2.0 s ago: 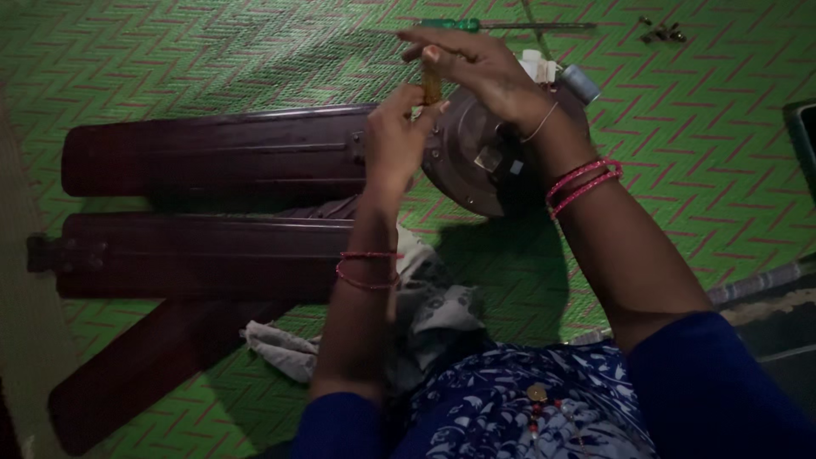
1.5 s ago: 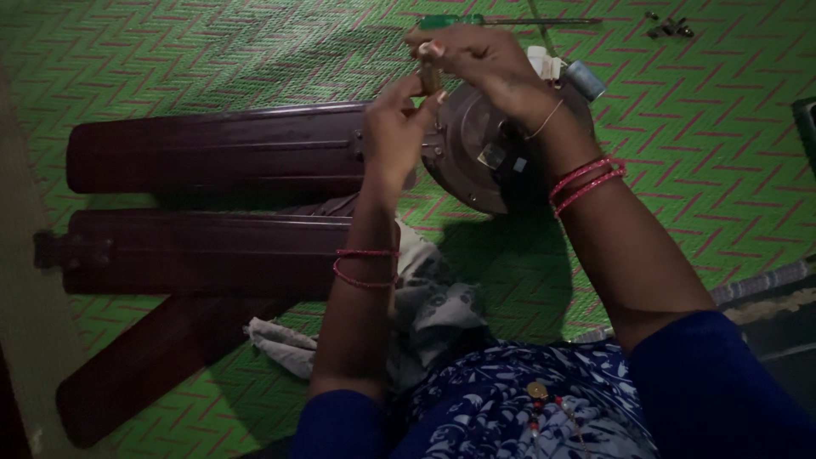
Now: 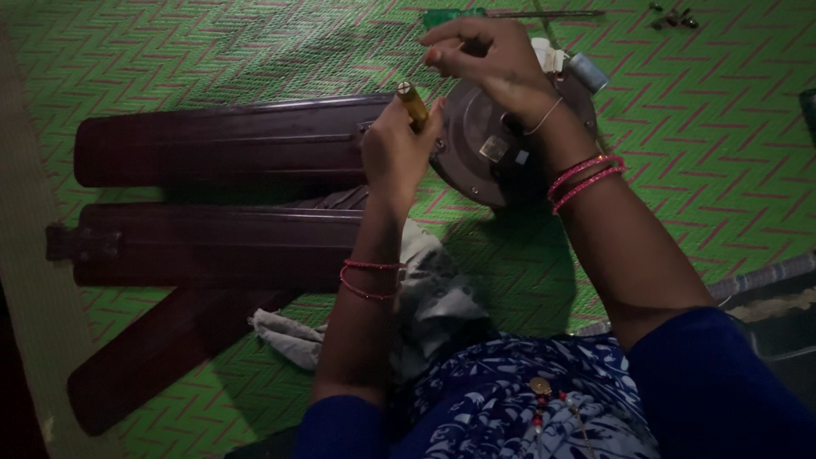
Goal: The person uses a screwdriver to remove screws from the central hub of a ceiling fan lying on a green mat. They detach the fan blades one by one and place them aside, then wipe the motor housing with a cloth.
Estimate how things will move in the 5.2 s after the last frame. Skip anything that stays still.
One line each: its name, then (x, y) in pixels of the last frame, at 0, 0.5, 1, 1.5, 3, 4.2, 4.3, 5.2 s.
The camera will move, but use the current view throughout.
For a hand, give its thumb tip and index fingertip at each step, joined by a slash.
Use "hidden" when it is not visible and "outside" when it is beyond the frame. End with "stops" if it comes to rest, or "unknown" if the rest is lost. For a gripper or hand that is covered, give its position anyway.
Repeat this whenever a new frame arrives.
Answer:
yellow-handled screwdriver: (414, 107) (432, 104) (429, 105) (424, 104) (426, 101) (618, 81) (625, 97) (605, 115)
left hand: (442, 105)/(418, 114) (452, 103)/(436, 108) (447, 118)/(431, 115) (442, 123)/(432, 114) (451, 115)/(427, 99) (430, 134)/(436, 117) (427, 131)/(436, 113) (436, 107)/(435, 96)
right hand: (432, 56)/(426, 42) (426, 80)/(421, 64) (417, 86)/(406, 72) (424, 87)/(404, 75) (425, 78)/(407, 78) (652, 54)/(617, 43) (676, 57)/(634, 52) (629, 71)/(606, 70)

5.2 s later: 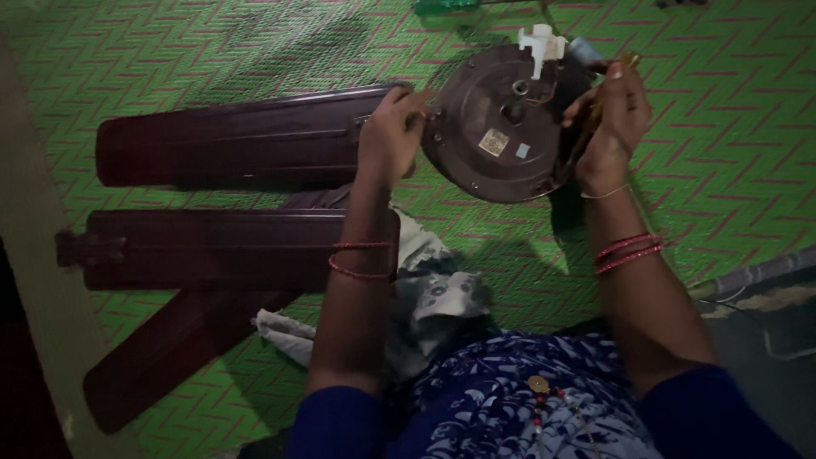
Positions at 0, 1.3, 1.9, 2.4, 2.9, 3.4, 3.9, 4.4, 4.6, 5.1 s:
yellow-handled screwdriver: (597, 112) (612, 93) stops
right hand: (618, 68)/(596, 67) (606, 82)/(590, 81) stops

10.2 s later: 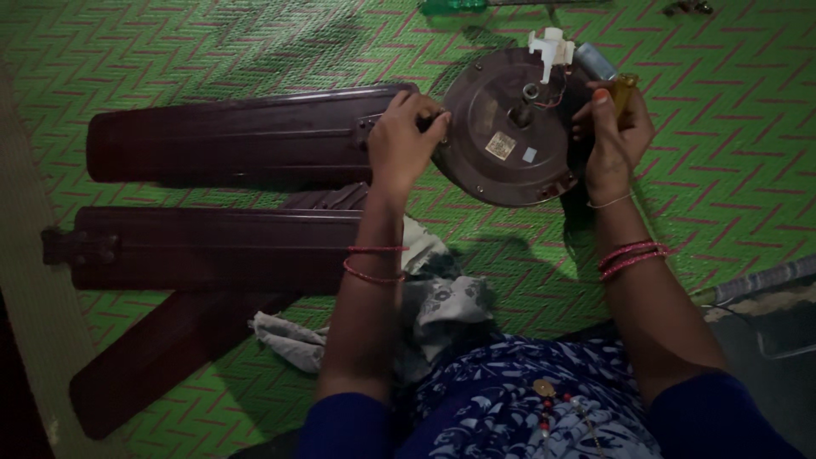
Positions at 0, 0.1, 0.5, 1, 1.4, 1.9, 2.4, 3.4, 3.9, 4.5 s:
yellow-handled screwdriver: (620, 98) (620, 98) (620, 98) (621, 97) (619, 100) (624, 94) (627, 91) (512, 150) (518, 155) (689, 67)
small metal screw: (446, 113) (445, 113) (448, 112) (446, 111) (427, 101) hidden hidden (472, 151) hidden hidden
left hand: (447, 117)/(436, 110) (448, 121)/(436, 104) (450, 113)/(438, 110) (446, 111)/(432, 113) (428, 102)/(420, 102) (439, 143)/(433, 131) (443, 142)/(437, 125) (419, 122)/(443, 106) (421, 123)/(442, 101) (437, 131)/(433, 122)
right hand: (602, 90)/(594, 86) (603, 90)/(595, 88) (603, 89)/(597, 86) (603, 88)/(595, 84) (600, 91)/(594, 88) (607, 86)/(599, 83) (609, 84)/(599, 81) (485, 159)/(498, 139) (492, 166)/(497, 141) (686, 27)/(698, 21)

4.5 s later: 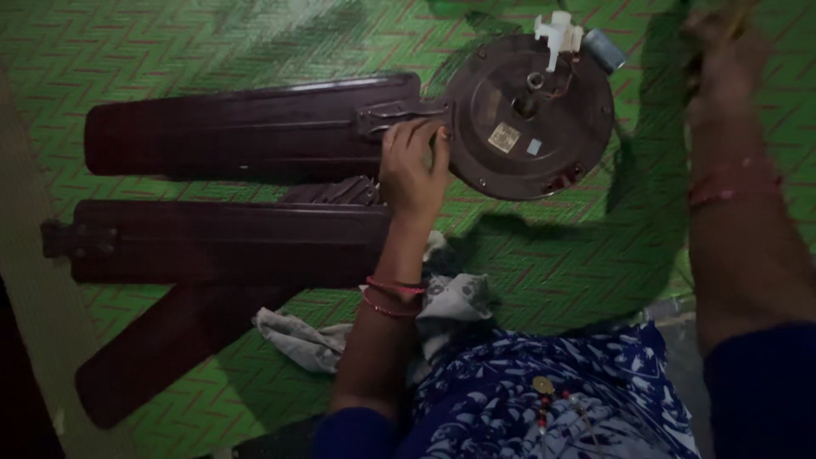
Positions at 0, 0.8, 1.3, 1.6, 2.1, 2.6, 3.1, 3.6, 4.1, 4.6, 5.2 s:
yellow-handled screwdriver: (699, 66) (602, 136) (573, 133) (573, 133) (573, 134) (582, 135) (552, 91) (496, 99) (473, 86) (473, 79) (457, 86)
left hand: (441, 131)/(438, 122) (450, 139)/(448, 124) (449, 139)/(449, 129) (450, 139)/(450, 125) (450, 140)/(448, 130) (444, 140)/(444, 125) (419, 133)/(423, 116) (446, 136)/(444, 119) stops
right hand: (696, 25)/(708, 19) (590, 133)/(598, 124) (558, 134)/(566, 124) (560, 134)/(568, 123) (559, 133)/(566, 124) (564, 136)/(571, 127) (518, 104)/(520, 98) (469, 114)/(500, 78) (451, 106)/(484, 53) (451, 100)/(486, 65) (443, 104)/(461, 79)

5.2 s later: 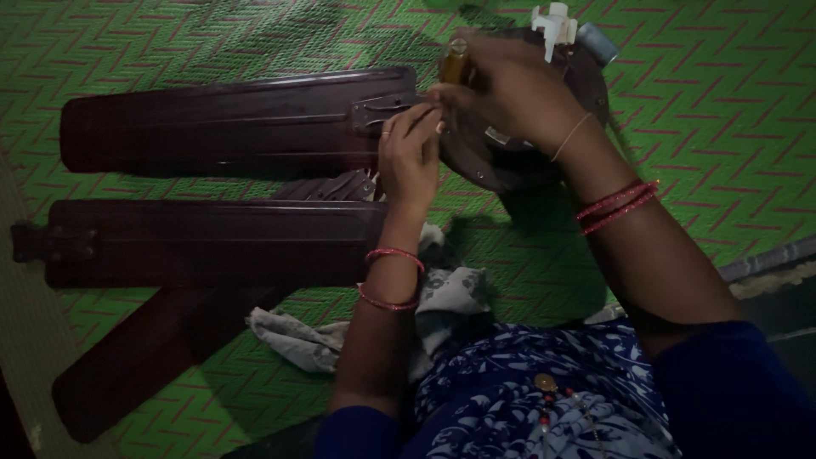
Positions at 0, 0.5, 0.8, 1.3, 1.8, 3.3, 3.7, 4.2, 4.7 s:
yellow-handled screwdriver: (451, 74) (447, 78) (444, 80) (437, 81) (444, 76) (535, 55) (621, 96) (605, 95) (598, 98)
right hand: (438, 92)/(456, 68) (430, 70)/(453, 39) (440, 75)/(434, 33) (438, 92)/(425, 67) (450, 67)/(434, 45) (565, 7)/outside (648, 58)/(651, 39) (621, 59)/(626, 43) (610, 62)/(617, 45)

